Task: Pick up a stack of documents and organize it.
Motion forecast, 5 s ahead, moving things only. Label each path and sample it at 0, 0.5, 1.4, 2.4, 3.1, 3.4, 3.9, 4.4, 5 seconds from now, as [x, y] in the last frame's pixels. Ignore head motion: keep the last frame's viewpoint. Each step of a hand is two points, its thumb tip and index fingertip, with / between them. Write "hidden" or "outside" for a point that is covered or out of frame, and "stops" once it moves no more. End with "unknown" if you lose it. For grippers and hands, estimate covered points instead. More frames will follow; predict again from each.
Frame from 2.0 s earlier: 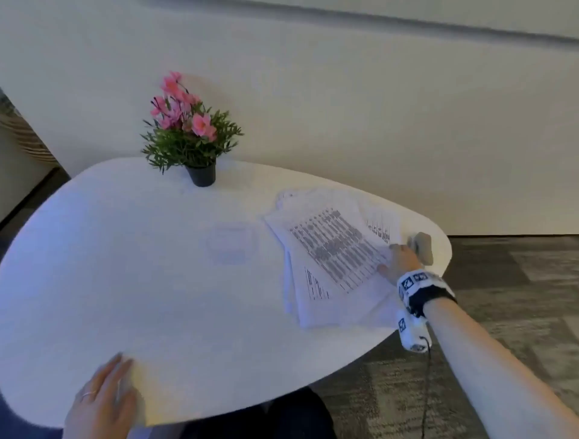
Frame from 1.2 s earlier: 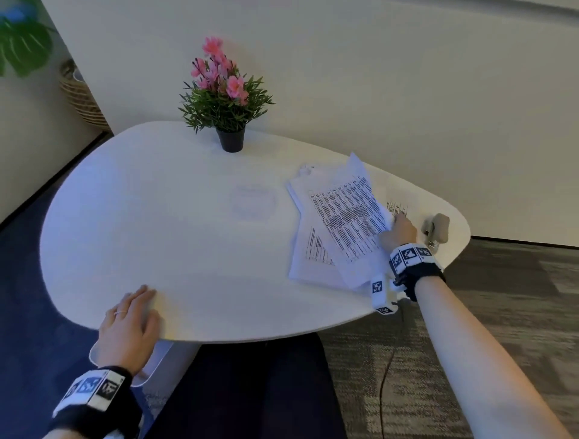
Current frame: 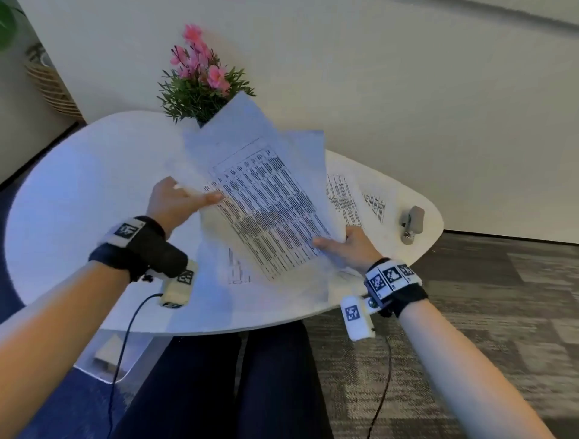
stack of printed documents: [268, 213] [242, 252] [226, 303] [215, 315] [218, 315] [218, 310] stops
gray stapler: [413, 224] [411, 214] [332, 203] [192, 251] [181, 241] [178, 233] [166, 263] [219, 238] [232, 248]
left hand: [224, 193]/[200, 186] [192, 222]/[186, 219] [164, 282]/[170, 277] [200, 308]/[188, 255] [200, 308]/[190, 254] [199, 310]/[189, 256] [199, 270]/[193, 263] [106, 286]/[110, 283] [80, 328]/[86, 324]
right hand: [313, 238]/[318, 240] [407, 222]/[414, 216] [334, 215]/[339, 200] [208, 245]/[217, 229] [201, 238]/[210, 223] [194, 225]/[211, 219] [202, 265]/[196, 240] [244, 232]/[248, 211] [254, 277]/[262, 261]

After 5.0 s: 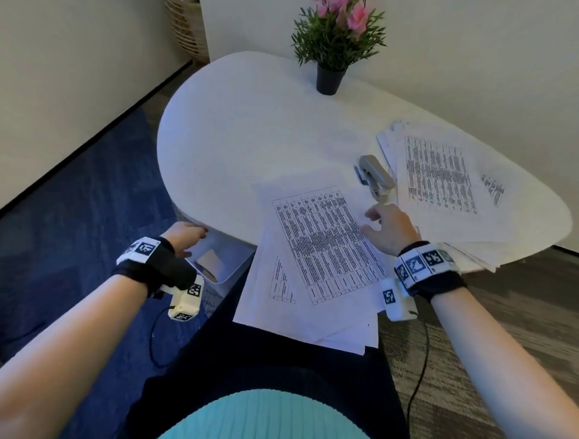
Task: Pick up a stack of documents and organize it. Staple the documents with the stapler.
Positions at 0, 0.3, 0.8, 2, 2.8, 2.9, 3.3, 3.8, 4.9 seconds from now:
stack of printed documents: [323, 244] [319, 245] [316, 231] [321, 144] [326, 150] [327, 152] [297, 156] [279, 181] [313, 186]
gray stapler: [375, 177] [375, 177] [375, 177] [375, 177] [373, 173] [373, 173] [372, 172] [376, 160] [431, 4]
left hand: [205, 230]/[207, 229] [248, 240]/[245, 251] [283, 233]/[272, 230] [258, 67]/outside [301, 129]/[293, 111] [302, 134]/[293, 117] [274, 145]/[264, 136] [262, 167]/[247, 165] [314, 160]/[291, 165]
right hand: [360, 225]/[367, 213] [344, 256]/[371, 231] [334, 244]/[355, 229] [377, 118]/[389, 103] [353, 157]/[370, 138] [353, 157]/[370, 142] [377, 185]/[381, 180] [369, 168]/[377, 172] outside

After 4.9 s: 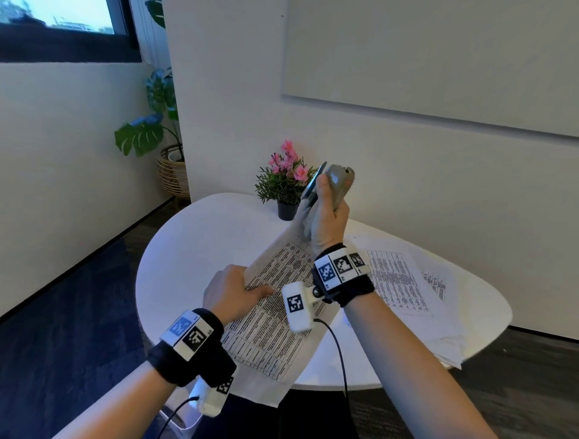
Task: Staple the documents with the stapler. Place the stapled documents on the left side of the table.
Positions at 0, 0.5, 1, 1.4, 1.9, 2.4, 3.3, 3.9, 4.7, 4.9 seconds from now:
stack of printed documents: [274, 308] [250, 314] [244, 283] [264, 275] [221, 259] [223, 254] [211, 257] stops
stack of printed documents: [394, 281] [394, 281] [394, 281] [394, 281] [386, 274] [389, 278] [385, 274] [389, 288] [324, 245] [283, 260]
gray stapler: [331, 187] [341, 225] [319, 295] [324, 298] [330, 302] [330, 302] [330, 302] [330, 302] [328, 296] [328, 295]
left hand: [274, 285]/[256, 290] [237, 290]/[228, 297] [224, 262]/[219, 261] [237, 307]/[234, 300] [199, 279]/[181, 247] [225, 294]/[207, 271] [215, 343]/[207, 322] [215, 343]/[208, 321] [245, 268]/[248, 276] [240, 267]/[237, 260]
right hand: [315, 176]/[308, 185] [333, 221]/[345, 227] [315, 262]/[320, 280] [289, 279]/[298, 278] [407, 292]/[415, 287] [404, 305]/[439, 297] [411, 302]/[423, 301] [403, 315]/[437, 317] [366, 285]/[364, 275] [325, 292]/[327, 303]

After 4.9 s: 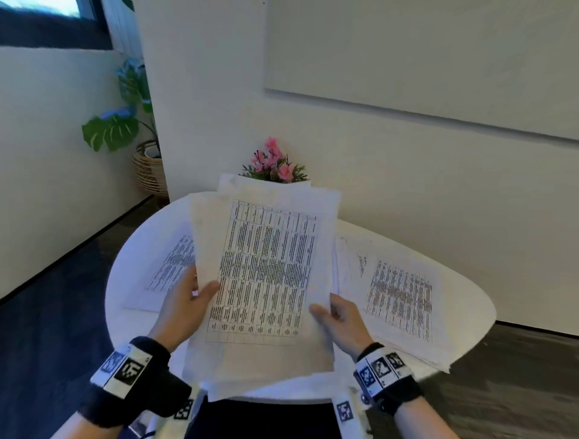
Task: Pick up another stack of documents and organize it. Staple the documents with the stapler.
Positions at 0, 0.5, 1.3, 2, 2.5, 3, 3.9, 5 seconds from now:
stack of printed documents: [265, 272] [236, 272] [272, 393] [273, 408] [265, 403] [264, 399] [272, 405] [275, 397]
gray stapler: [314, 300] [313, 296] [359, 312] [344, 336] [324, 344] [306, 327] [298, 316] [285, 301]
left hand: [218, 278]/[216, 270] [200, 263]/[204, 254] [241, 336]/[247, 318] [270, 381]/[271, 348] [290, 388]/[294, 343] [285, 372]/[287, 328] [289, 369]/[282, 322] [291, 363]/[275, 313]
right hand: [311, 301]/[314, 313] [314, 304]/[324, 305] [350, 314]/[353, 312] [340, 339]/[349, 344] [320, 349]/[335, 344] [311, 330]/[318, 328] [301, 322]/[308, 324] [295, 306]/[299, 299]

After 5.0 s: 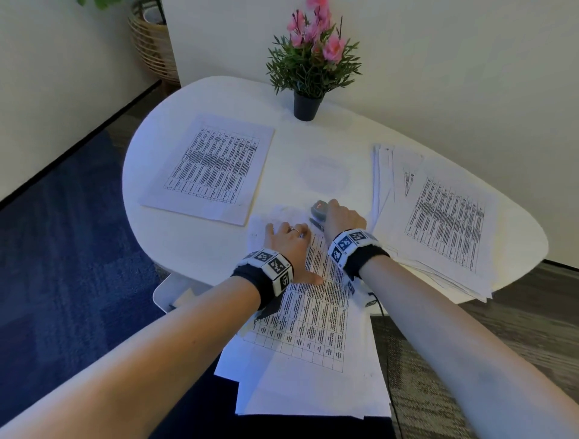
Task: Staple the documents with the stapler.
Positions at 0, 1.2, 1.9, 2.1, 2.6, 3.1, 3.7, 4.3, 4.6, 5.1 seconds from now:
stack of printed documents: [306, 306] [302, 289] [301, 290] [302, 291] [299, 294] [304, 293] [300, 295] stops
gray stapler: [319, 215] [357, 224] hidden hidden hidden hidden [368, 228] stops
left hand: [324, 277]/[308, 226] [258, 242]/[250, 224] [278, 268]/[273, 235] [279, 267]/[272, 233] [277, 268]/[273, 234] [301, 226]/[299, 205] [318, 220]/[302, 221] [312, 216]/[306, 219] [312, 211]/[306, 219] [313, 211]/[310, 216]
right hand: [331, 221]/[335, 214] [357, 227]/[373, 233] [331, 218]/[319, 212] [326, 221]/[325, 226] [323, 220]/[326, 227] [322, 219]/[319, 227] [321, 218]/[320, 224] stops

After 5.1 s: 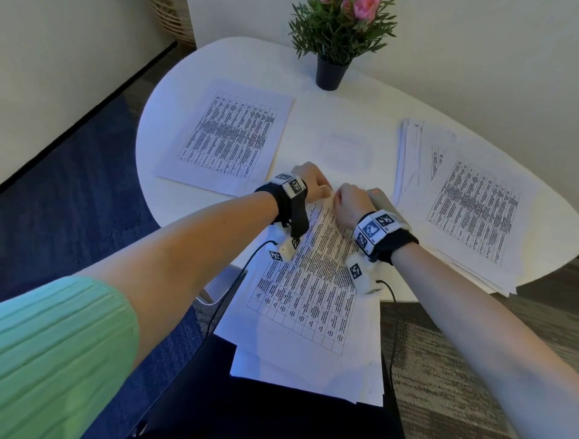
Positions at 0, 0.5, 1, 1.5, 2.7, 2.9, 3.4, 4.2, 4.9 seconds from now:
stack of printed documents: [309, 276] [307, 270] [303, 266] [297, 272] [296, 273] [298, 272] [298, 273] [298, 273] [309, 273]
gray stapler: [385, 205] [385, 205] [385, 205] [385, 205] [385, 205] [385, 205] [385, 205] [380, 214] [359, 210]
left hand: [331, 191]/[327, 195] [297, 206]/[278, 171] [303, 211]/[273, 174] [301, 196]/[303, 184] [301, 230]/[297, 224] [298, 223]/[296, 222] [191, 218]/[190, 229] [193, 250]/[186, 265] [305, 271]/[304, 224]
right hand: [338, 195]/[337, 201] [337, 203]/[337, 210] [341, 207]/[340, 207] [335, 208]/[332, 202] [322, 224]/[330, 225] [338, 241]/[347, 241] [339, 244]/[347, 244] [379, 211]/[390, 208] [364, 225]/[376, 225]

